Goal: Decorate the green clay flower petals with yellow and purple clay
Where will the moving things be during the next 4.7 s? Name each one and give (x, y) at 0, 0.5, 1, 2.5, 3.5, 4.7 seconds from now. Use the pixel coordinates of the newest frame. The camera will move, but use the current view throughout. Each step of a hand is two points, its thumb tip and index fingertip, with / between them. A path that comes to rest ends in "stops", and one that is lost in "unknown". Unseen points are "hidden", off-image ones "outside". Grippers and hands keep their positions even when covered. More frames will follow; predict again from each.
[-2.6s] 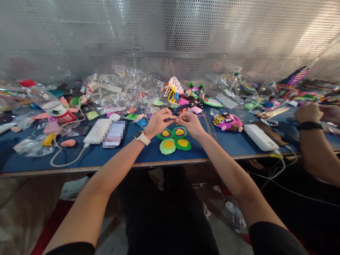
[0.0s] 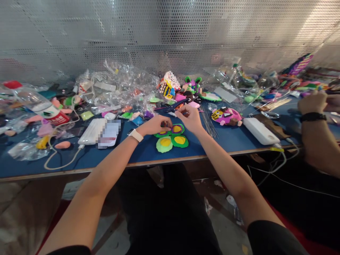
thin purple clay strip: (174, 122) (172, 128) (170, 132) (174, 129) stops
small clear bag of purple clay: (149, 115) (149, 115) (149, 115) (149, 115) (149, 115) (160, 109)
left hand: (170, 130)/(172, 128) (168, 128)/(172, 128) (168, 127)/(171, 127) (174, 132)/(171, 130) (175, 127)/(171, 127) (164, 112)/(162, 108)
right hand: (175, 112)/(177, 114) (174, 131)/(172, 133) (174, 134)/(170, 137) (176, 132)/(173, 125) (181, 123)/(177, 123) (164, 109)/(166, 108)

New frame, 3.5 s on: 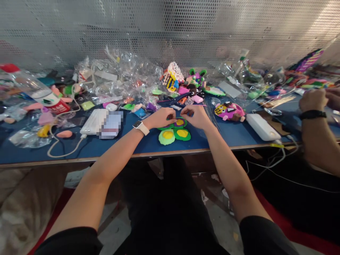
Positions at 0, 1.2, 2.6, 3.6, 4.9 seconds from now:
small clear bag of purple clay: (151, 108) (164, 101) (167, 104) (169, 98) (157, 105)
piece of purple clay: hidden hidden hidden (174, 95) (205, 88)
left hand: (177, 121)/(173, 120) (167, 104)/(164, 100) (165, 99)/(167, 100) (162, 96)/(165, 97) (154, 93)/(157, 94)
right hand: (183, 117)/(180, 117) (168, 101)/(169, 100) (172, 111)/(172, 110) (175, 99)/(173, 98) (201, 82)/(197, 88)

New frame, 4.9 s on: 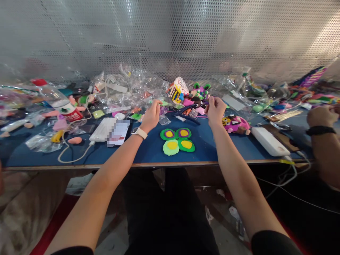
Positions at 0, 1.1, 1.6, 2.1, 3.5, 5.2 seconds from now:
small clear bag of purple clay: (164, 115) (177, 114) (177, 117) (163, 118) (176, 119) hidden
piece of purple clay: (210, 101) (182, 115) (182, 119) (211, 104) (181, 120) hidden
left hand: (161, 105)/(164, 105) (173, 113)/(176, 107) (173, 114)/(178, 110) (163, 107)/(164, 108) (173, 111)/(176, 118) (180, 122)/(179, 113)
right hand: (206, 96)/(203, 101) (177, 117)/(175, 114) (173, 121)/(175, 118) (212, 94)/(204, 104) (170, 122)/(170, 119) unknown

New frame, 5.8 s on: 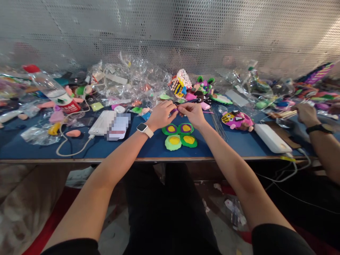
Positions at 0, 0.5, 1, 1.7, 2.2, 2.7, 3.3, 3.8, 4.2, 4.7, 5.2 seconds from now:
piece of purple clay: (177, 106) (179, 105) (158, 94) (178, 107) (163, 102) (176, 106) (178, 108) stops
left hand: (177, 111)/(175, 112) (179, 106)/(182, 104) (158, 93)/(163, 92) (178, 111)/(176, 109) (169, 102)/(166, 103) (171, 107)/(174, 109) (180, 113)/(179, 109) (179, 113)/(178, 110) (179, 113)/(180, 109) (179, 114)/(179, 111) (179, 111)/(179, 109)
right hand: (177, 107)/(178, 109) (176, 109)/(177, 107) (201, 95)/(200, 95) (178, 108)/(178, 107) (191, 101)/(196, 97) (180, 105)/(178, 106) (177, 109)/(180, 104) (179, 109)/(183, 111) (181, 111)/(187, 111) (181, 112)/(189, 111) (181, 109)/(186, 112)

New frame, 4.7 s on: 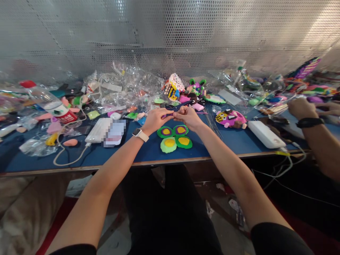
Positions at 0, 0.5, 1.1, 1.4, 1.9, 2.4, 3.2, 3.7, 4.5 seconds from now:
left hand: (173, 117)/(173, 113) (172, 114)/(172, 112) (167, 107)/(170, 110) (170, 110)/(171, 111) (170, 114)/(171, 112) (172, 115)/(172, 113) (170, 116)/(171, 115) stops
right hand: (173, 115)/(183, 114) (173, 112)/(180, 115) (173, 112)/(174, 109) (174, 111)/(173, 110) (172, 113)/(174, 114) (172, 114)/(175, 111) (172, 115)/(174, 112) (171, 115)/(173, 113) (171, 116)/(173, 115)

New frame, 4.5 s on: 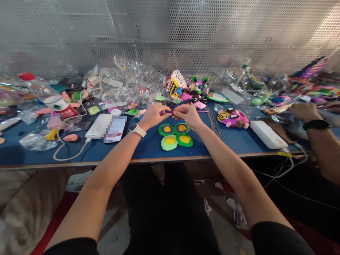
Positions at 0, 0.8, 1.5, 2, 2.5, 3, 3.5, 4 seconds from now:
piece of purple clay: (171, 112) (167, 132) (166, 133) (168, 133) (169, 133) (169, 132) (169, 123) (171, 115)
left hand: (170, 114)/(170, 112) (167, 137)/(163, 138) (166, 139)/(162, 139) (167, 137)/(165, 138) (166, 136)/(167, 137) (169, 138)/(165, 138) (172, 127)/(173, 125) (172, 116)/(178, 113)
right hand: (172, 113)/(175, 112) (169, 135)/(170, 134) (169, 137)/(168, 137) (174, 135)/(170, 137) (176, 135)/(172, 137) (174, 135)/(171, 138) (171, 129)/(171, 130) (171, 118)/(167, 115)

